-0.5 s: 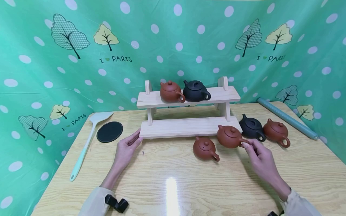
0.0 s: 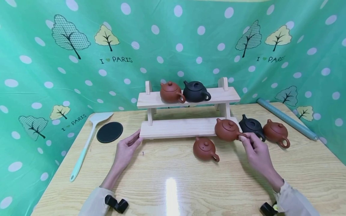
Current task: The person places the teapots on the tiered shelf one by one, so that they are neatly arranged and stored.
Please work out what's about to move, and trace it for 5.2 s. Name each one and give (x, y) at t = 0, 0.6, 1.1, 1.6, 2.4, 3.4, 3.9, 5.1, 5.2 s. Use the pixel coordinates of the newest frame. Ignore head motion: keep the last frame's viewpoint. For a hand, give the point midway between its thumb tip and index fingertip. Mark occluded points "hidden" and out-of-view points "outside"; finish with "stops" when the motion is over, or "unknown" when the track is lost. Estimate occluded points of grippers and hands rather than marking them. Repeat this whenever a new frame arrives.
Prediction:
reddish-brown clay teapot: (227, 130) (228, 122) (226, 115) (227, 108) (227, 101) (223, 94) (221, 92) (219, 90) (219, 90)
right hand: (240, 139) (241, 130) (239, 123) (240, 116) (239, 107) (235, 99) (232, 96) stops

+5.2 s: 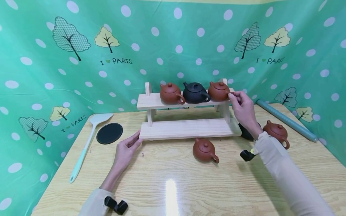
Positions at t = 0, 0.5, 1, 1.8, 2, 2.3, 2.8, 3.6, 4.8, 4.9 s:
right hand: (230, 95) (234, 98) (234, 109) (225, 135) (222, 141) (218, 148) (217, 157) (213, 162) (213, 159) (213, 159)

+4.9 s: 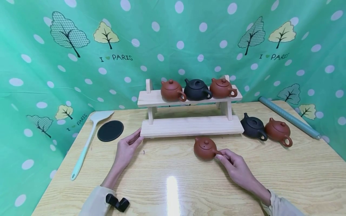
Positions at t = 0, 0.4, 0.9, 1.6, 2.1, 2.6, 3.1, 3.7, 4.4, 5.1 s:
reddish-brown clay teapot: (205, 149) (204, 149) (203, 147) (199, 144) (196, 140) (191, 136) (186, 131) (182, 128) (178, 126) (175, 125)
right hand: (215, 157) (215, 157) (214, 156) (211, 152) (208, 148) (202, 144) (197, 139) (191, 135) (187, 132) (183, 131)

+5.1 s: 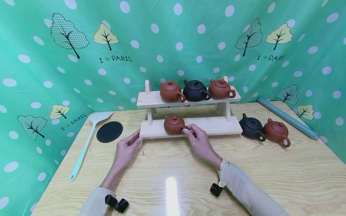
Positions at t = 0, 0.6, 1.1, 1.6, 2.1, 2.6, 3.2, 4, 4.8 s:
right hand: (182, 132) (180, 132) (179, 132) (181, 130) (188, 130) (199, 132) (217, 133) (243, 135) (263, 137)

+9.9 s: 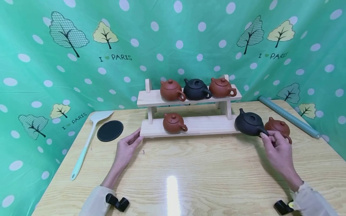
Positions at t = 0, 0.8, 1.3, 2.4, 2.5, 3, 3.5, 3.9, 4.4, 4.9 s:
black clay teapot: (249, 124) (238, 125) (230, 125) (211, 124) (210, 124) (206, 123) (202, 123) (200, 122) stops
right hand: (263, 136) (252, 137) (243, 136) (224, 134) (223, 134) (217, 133) (212, 132) (210, 132) stops

